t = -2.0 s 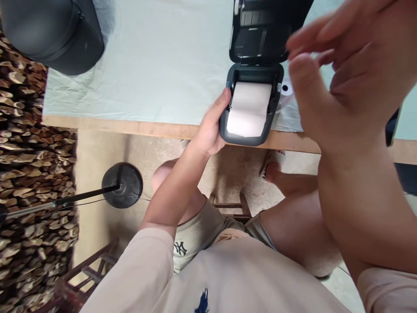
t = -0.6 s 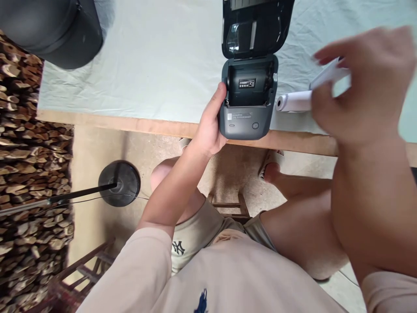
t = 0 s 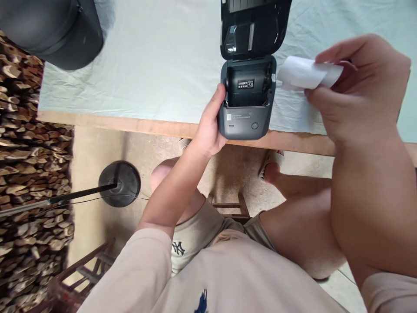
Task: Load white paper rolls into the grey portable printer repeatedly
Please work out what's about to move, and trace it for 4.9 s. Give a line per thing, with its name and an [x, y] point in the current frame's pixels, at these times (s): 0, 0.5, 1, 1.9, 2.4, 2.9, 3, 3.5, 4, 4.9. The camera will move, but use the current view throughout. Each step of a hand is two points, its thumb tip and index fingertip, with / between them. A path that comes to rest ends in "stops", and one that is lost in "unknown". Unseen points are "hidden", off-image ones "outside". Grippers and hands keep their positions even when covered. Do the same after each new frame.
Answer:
grey portable printer: [247, 97] [252, 104] [253, 106] [253, 109] [249, 100] [256, 100] [256, 100] [249, 100] [249, 101] [254, 107]
white paper roll with narrow core: [309, 74] [264, 80] [267, 81] [261, 92] [248, 94] [258, 100] hidden hidden hidden [260, 98]
left hand: [217, 81]/[242, 90] [234, 79]/[255, 82] [239, 81]/[254, 84] [241, 89]/[253, 90] [236, 81]/[249, 94] [252, 122]/[249, 84] [251, 119]/[246, 84] [219, 83]/[239, 97] [213, 78]/[247, 93] [238, 84]/[254, 91]
right hand: [303, 84]/[309, 65] [276, 93]/[273, 79] [276, 94]/[275, 80] [261, 97]/[256, 91] [254, 99]/[247, 110] [332, 47]/outside [311, 53]/[307, 24] [242, 100]/[262, 60] unknown

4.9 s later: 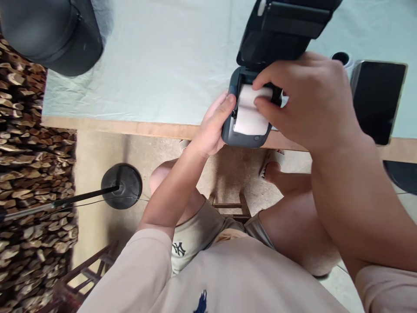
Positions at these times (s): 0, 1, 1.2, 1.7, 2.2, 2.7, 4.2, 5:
grey portable printer: [250, 108] [241, 97] [242, 98] [243, 99] [246, 100] [246, 105] [247, 105] [252, 106]
white paper roll with wide black core: [339, 61] [339, 61] [339, 61] [330, 53] [291, 74] [247, 97] hidden [257, 96]
white paper roll with narrow core: [255, 98] [282, 86] [285, 88] stops
left hand: [233, 86]/[249, 92] [210, 82]/[236, 88] [210, 83]/[241, 89] [217, 83]/[242, 93] [221, 83]/[244, 90] [229, 83]/[243, 94] [225, 87]/[245, 95] [224, 84]/[249, 90]
right hand: [263, 100]/[258, 93] [274, 106]/[279, 72] [324, 85]/[339, 35] [318, 71]/[356, 21] unknown

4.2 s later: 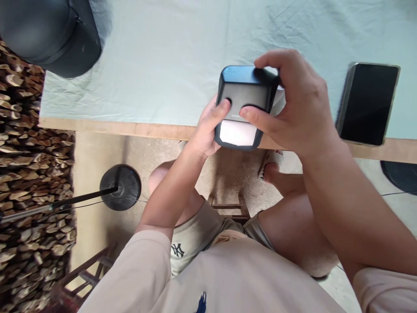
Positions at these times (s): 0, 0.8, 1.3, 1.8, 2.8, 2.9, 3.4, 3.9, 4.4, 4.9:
grey portable printer: [244, 107] [249, 108] [246, 110] [242, 104] [238, 99] [236, 101] [236, 100] [237, 101] [239, 101] [246, 108]
white paper roll with wide black core: hidden [253, 97] [253, 107] [272, 98] [329, 69] stops
white paper roll with narrow core: [280, 90] [280, 90] [280, 90] [280, 90] [284, 72] [298, 54] [319, 42] [310, 59] [316, 52] [260, 86]
left hand: [221, 89]/[242, 97] [221, 86]/[245, 92] [231, 95]/[245, 94] [215, 87]/[237, 88] [207, 86]/[234, 90] [207, 86]/[233, 89] [210, 85]/[237, 87] [209, 84]/[232, 85] [214, 84]/[238, 87] [231, 90]/[240, 90]
right hand: [246, 113]/[253, 69] [307, 46]/[298, 44] [257, 114]/[254, 94] unknown

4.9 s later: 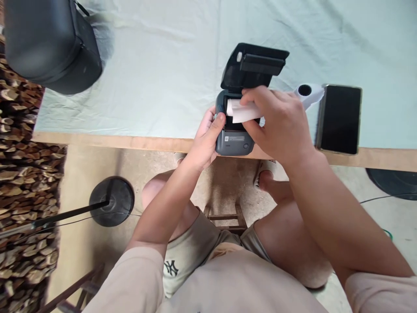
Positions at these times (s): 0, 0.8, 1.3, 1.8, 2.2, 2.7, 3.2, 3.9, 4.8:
white paper roll with narrow core: [244, 110] [240, 123] hidden hidden hidden [243, 126] [267, 102] [329, 76] [319, 84]
left hand: [222, 109]/[230, 108] [237, 138]/[230, 106] [224, 119]/[228, 111] [203, 103]/[226, 106] [199, 100]/[227, 104] [230, 114]/[240, 111] [221, 109]/[233, 113] [213, 106]/[232, 109] [220, 110]/[234, 112]

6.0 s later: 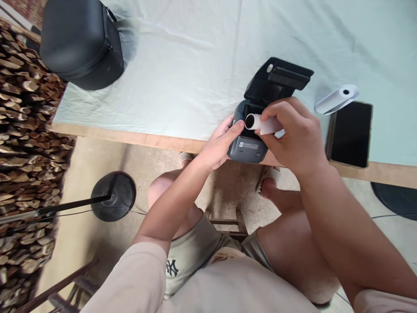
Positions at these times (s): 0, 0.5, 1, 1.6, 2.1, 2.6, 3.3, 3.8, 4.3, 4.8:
white paper roll with wide black core: [262, 123] [257, 124] [247, 124] hidden hidden hidden [258, 131] [263, 128] [293, 113] [285, 116]
left hand: [245, 117]/[252, 119] [244, 117]/[252, 118] [240, 118]/[244, 119] [234, 125]/[241, 116] [243, 125]/[249, 119] [223, 110]/[241, 114] [245, 118]/[255, 120] [240, 115]/[251, 118] [228, 107]/[246, 110] [229, 108]/[245, 110]
right hand: [263, 127]/[262, 122] [266, 127]/[258, 125] [247, 145]/[248, 143] [296, 108]/[291, 86] [251, 137]/[260, 106] [254, 138]/[262, 97] [265, 126]/[260, 119] [271, 134]/[265, 112] [274, 122]/[283, 104] [317, 103]/[342, 83]

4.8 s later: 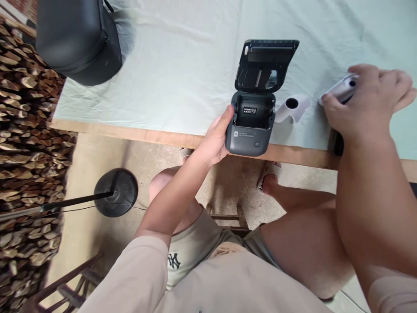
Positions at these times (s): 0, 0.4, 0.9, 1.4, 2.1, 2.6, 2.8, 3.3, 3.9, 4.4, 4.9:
white paper roll with narrow core: [341, 90] [366, 65] [261, 108] [261, 112] [243, 121] hidden hidden hidden hidden [251, 115] hidden
left hand: [231, 102]/[247, 104] [233, 100]/[247, 104] [239, 105]/[248, 112] [243, 106]/[249, 113] [245, 123]/[245, 115] [247, 137]/[249, 108] [243, 121]/[244, 105] [237, 109]/[249, 109] [222, 100]/[245, 104] [239, 104]/[253, 107] [235, 103]/[250, 110]
right hand: [321, 96]/[348, 75] [380, 79]/[372, 49] [256, 116]/[262, 106] [262, 116]/[258, 115] [267, 120]/[265, 116] unknown

